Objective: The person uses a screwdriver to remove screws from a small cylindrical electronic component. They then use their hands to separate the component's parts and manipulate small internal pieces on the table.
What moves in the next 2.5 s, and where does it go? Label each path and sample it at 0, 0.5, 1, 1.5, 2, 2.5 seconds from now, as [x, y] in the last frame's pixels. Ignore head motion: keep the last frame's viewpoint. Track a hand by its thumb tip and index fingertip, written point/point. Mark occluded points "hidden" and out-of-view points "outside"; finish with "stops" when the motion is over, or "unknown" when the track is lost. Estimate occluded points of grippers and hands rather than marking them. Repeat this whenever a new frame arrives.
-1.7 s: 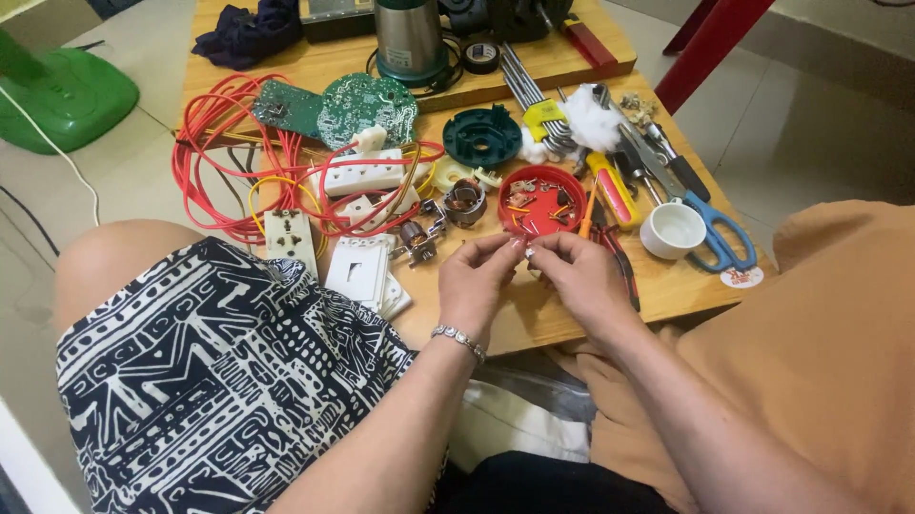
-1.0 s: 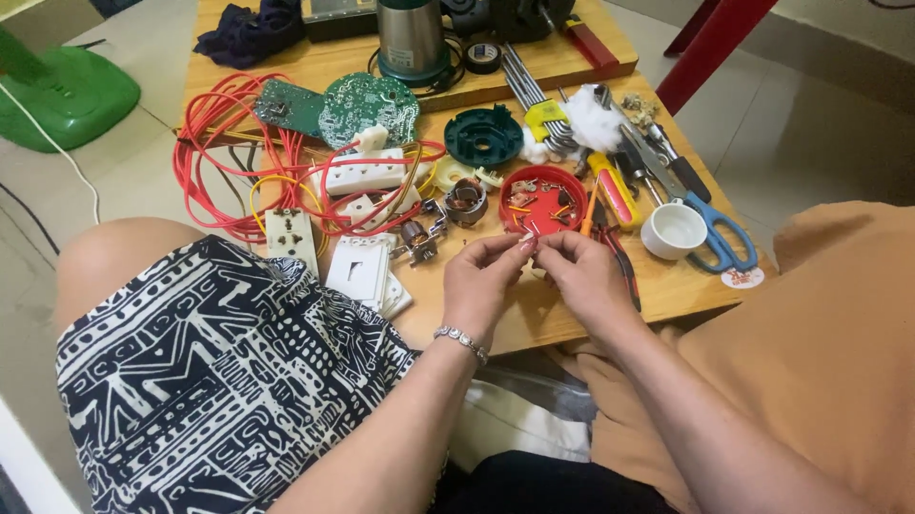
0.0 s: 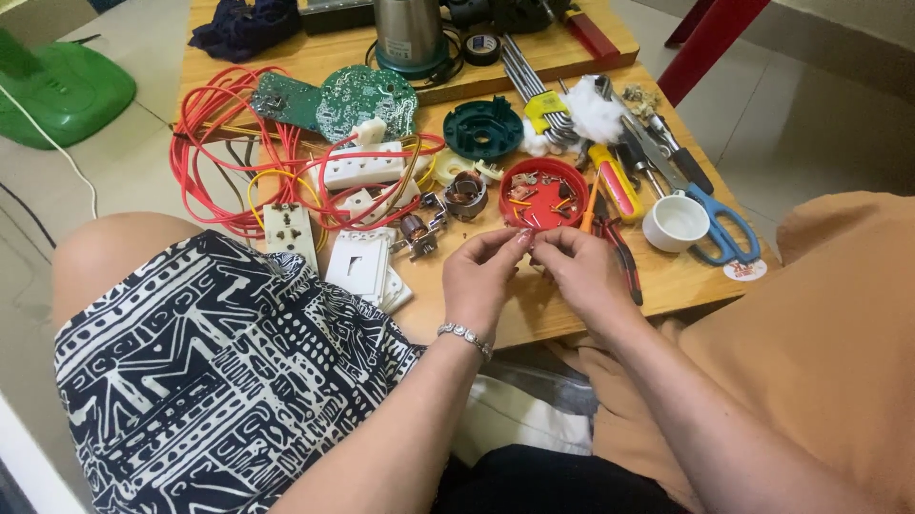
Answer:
small white cotton wad: [530, 244] [533, 239] [537, 234] [529, 243] [551, 220] [556, 228]
left hand: [529, 238]/[515, 234] [533, 240]/[518, 234] [532, 238]/[520, 237] [522, 238]/[511, 235] [498, 231]/[500, 229] [488, 249]/[489, 250]
right hand: [532, 249]/[530, 249] [536, 245]/[532, 245] [537, 237]/[536, 237] [529, 246]/[526, 247] [553, 225]/[554, 225] [563, 234]/[573, 224]

